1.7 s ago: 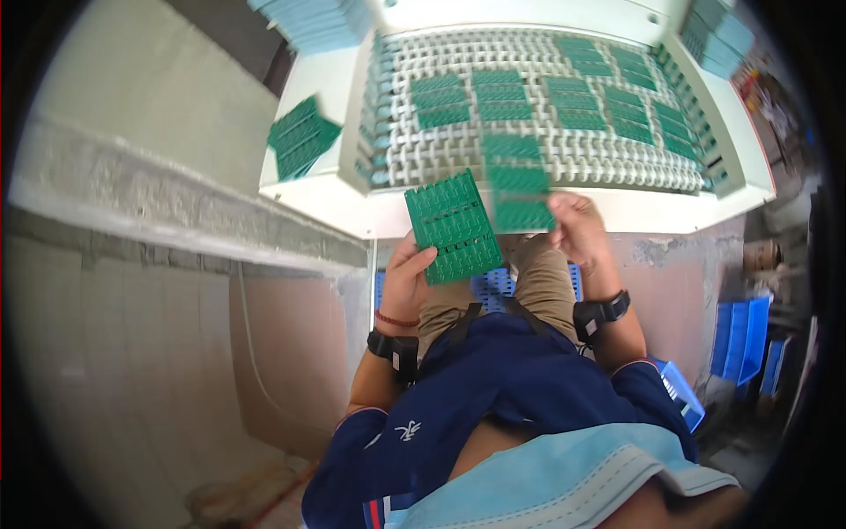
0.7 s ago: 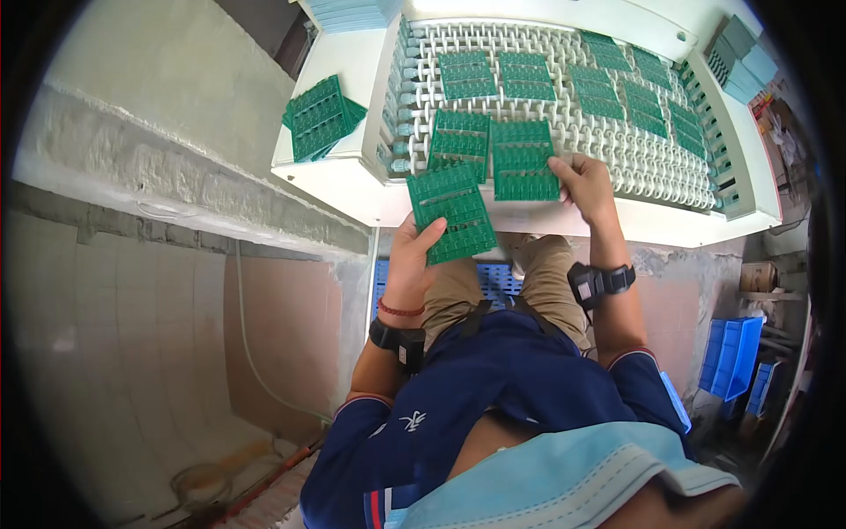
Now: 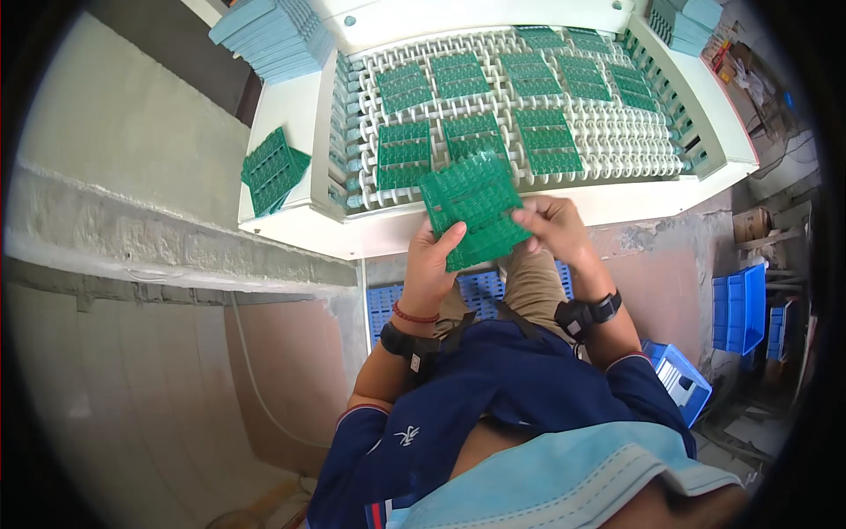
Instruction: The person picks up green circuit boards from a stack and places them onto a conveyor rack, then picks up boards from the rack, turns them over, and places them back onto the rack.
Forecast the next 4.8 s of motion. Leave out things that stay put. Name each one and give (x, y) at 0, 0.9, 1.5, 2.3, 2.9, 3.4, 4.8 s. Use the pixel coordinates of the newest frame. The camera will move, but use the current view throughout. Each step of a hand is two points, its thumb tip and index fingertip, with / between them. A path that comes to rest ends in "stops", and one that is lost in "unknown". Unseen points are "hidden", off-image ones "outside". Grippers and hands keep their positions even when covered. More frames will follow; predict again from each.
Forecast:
first stack of green circuit boards: (475, 209) (463, 231) (434, 212) hidden hidden hidden hidden
second stack of green circuit boards: (274, 171) (274, 171) (274, 171) (274, 171) (274, 171) (274, 171) (291, 192)
green circuit board: hidden hidden hidden (406, 192) (393, 118) stops
green circuit board: hidden hidden hidden (486, 176) (459, 101) stops
left hand: (461, 224)/(464, 204) (440, 250)/(455, 228) (415, 251)/(435, 235) (385, 220)/(406, 213) (337, 246)/(356, 239) (297, 183)/(244, 194) (260, 231)/(246, 250)
right hand: (517, 214)/(517, 221) (634, 157)/(634, 156) (468, 220)/(469, 233) (529, 190)/(533, 206) (610, 172)/(606, 196) (549, 198)/(549, 219) (499, 235)/(512, 252)

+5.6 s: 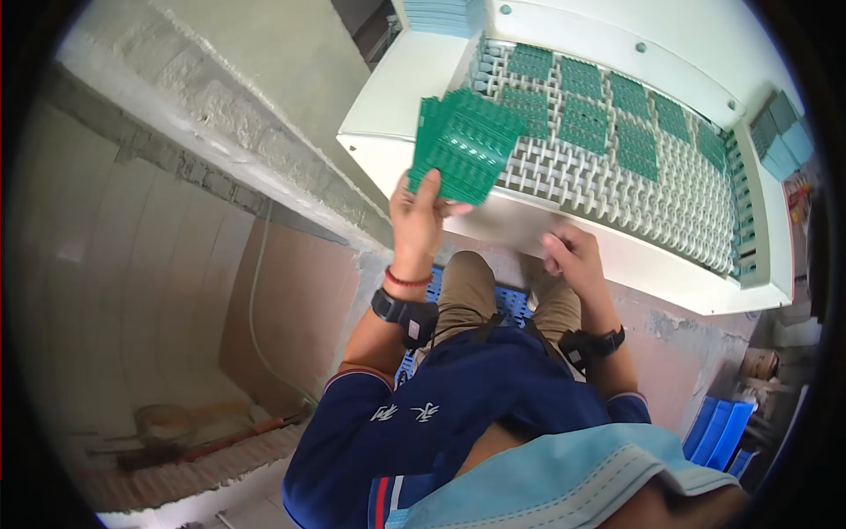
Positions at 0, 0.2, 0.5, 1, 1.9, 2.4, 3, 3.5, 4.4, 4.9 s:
second stack of green circuit boards: (464, 145) (531, 182) (550, 216) (552, 204) (543, 221) (467, 244) (526, 237) (577, 234) (590, 214) (571, 194)
green circuit board: hidden hidden hidden (626, 186) (691, 142) (691, 142) (691, 142) (691, 142) (691, 142) hidden
green circuit board: hidden hidden hidden hidden hidden (522, 160) (553, 139) stops
green circuit board: hidden hidden hidden hidden hidden hidden (649, 188) (677, 172) stops
green circuit board: hidden hidden hidden hidden hidden hidden hidden (669, 202) (679, 189) (683, 182)
green circuit board: hidden hidden hidden hidden hidden hidden hidden hidden (690, 189) (721, 217)
left hand: (432, 171)/(439, 161) (503, 207)/(508, 196) (537, 216)/(556, 207) (551, 219)/(555, 199) (526, 231)/(534, 209) (460, 247)/(471, 235) (505, 246)/(529, 232) (563, 237)/(588, 227) (594, 230)/(603, 211) (566, 207)/(569, 188)
right hand: (546, 235)/(544, 246) (549, 210)/(540, 211) (571, 227)/(564, 228) (639, 208)/(637, 220) (622, 235)/(619, 236) (545, 170)/(546, 187) (667, 211)/(671, 219) (695, 221)/(686, 231) (701, 212)/(695, 222) (730, 231)/(734, 238)

